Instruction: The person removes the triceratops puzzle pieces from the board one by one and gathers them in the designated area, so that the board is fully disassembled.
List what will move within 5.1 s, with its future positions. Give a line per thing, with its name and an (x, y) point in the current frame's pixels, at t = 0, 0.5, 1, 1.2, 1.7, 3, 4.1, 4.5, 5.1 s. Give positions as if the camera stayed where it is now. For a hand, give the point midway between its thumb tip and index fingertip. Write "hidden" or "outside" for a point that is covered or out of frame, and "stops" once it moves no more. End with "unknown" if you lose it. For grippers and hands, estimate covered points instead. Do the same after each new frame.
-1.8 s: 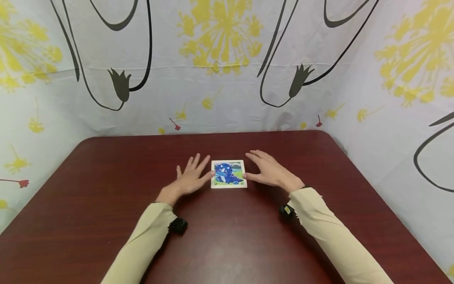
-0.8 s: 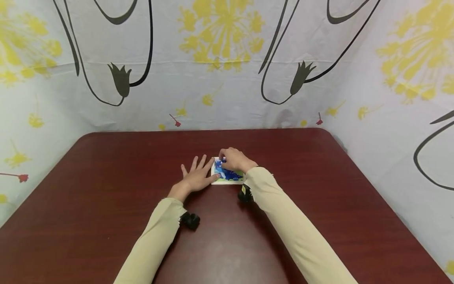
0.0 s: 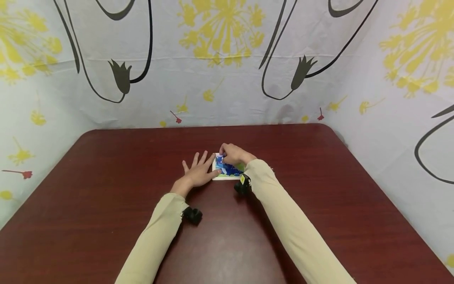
puzzle piece with blue frill and pale sky: (221, 159) (220, 159) (230, 149) (247, 149) (251, 157) hidden hidden hidden (248, 158)
puzzle piece with blue head and sky: (229, 159) (229, 159) (229, 159) (229, 159) (229, 159) (227, 159) (227, 157) (228, 157) (252, 151)
right hand: (226, 158) (225, 157) (236, 150) (252, 150) (258, 157) (229, 161) (229, 158) (232, 158) (259, 151)

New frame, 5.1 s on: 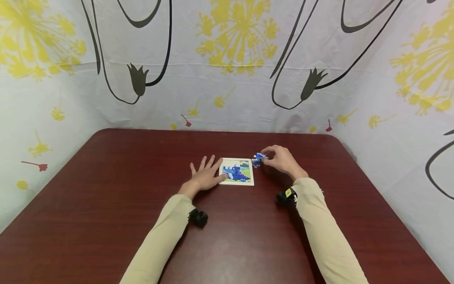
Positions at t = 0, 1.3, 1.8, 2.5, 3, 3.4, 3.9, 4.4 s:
puzzle piece with blue head and sky: (260, 157) hidden (269, 163) stops
corner puzzle piece with gray-green hills: (245, 164) (245, 164) (245, 164) (245, 163) (256, 156) (285, 157) (281, 163) hidden
right hand: (267, 158) (261, 162) (245, 167) (249, 162) (263, 156) (290, 156) (288, 161) (271, 153)

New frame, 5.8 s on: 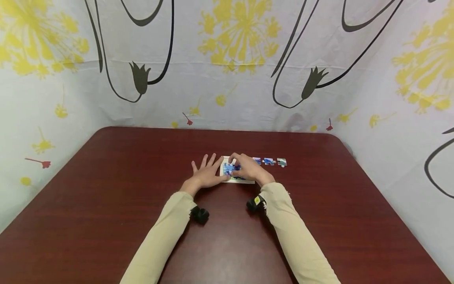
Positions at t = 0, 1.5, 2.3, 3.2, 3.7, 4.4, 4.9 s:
puzzle piece with light blue dinosaur face: (228, 168) (259, 165) (258, 168) stops
right hand: (234, 169) (266, 165) (266, 170) (237, 169) (235, 170) (239, 166) (240, 166)

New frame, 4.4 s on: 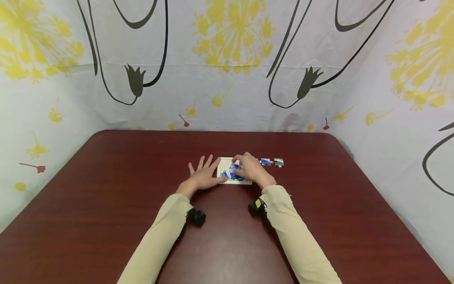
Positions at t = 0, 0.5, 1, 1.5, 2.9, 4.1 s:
dark blue dinosaur body puzzle piece: (234, 168) (234, 166) (233, 167) (235, 168) (269, 170) (268, 170)
right hand: (236, 167) (236, 167) (237, 165) (239, 165) (278, 170) (277, 168)

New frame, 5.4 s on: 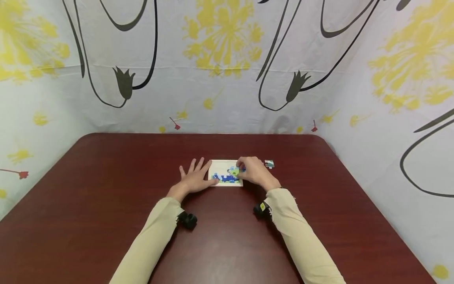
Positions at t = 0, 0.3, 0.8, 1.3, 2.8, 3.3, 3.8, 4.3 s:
puzzle piece with green grass and water: (234, 170) (258, 164) (274, 169) stops
right hand: (242, 170) (267, 164) (282, 169) (279, 172) (223, 178) stops

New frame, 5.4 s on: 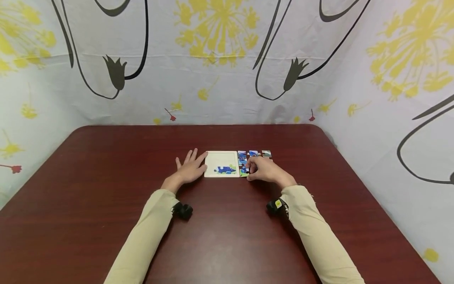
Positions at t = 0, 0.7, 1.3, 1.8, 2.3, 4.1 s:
puzzle piece with blue legs and grass: (222, 170) (222, 170) (222, 169) (221, 170) (221, 168) (258, 170)
right hand: (251, 174) (250, 173) (229, 170) (228, 171) (229, 167) (267, 172)

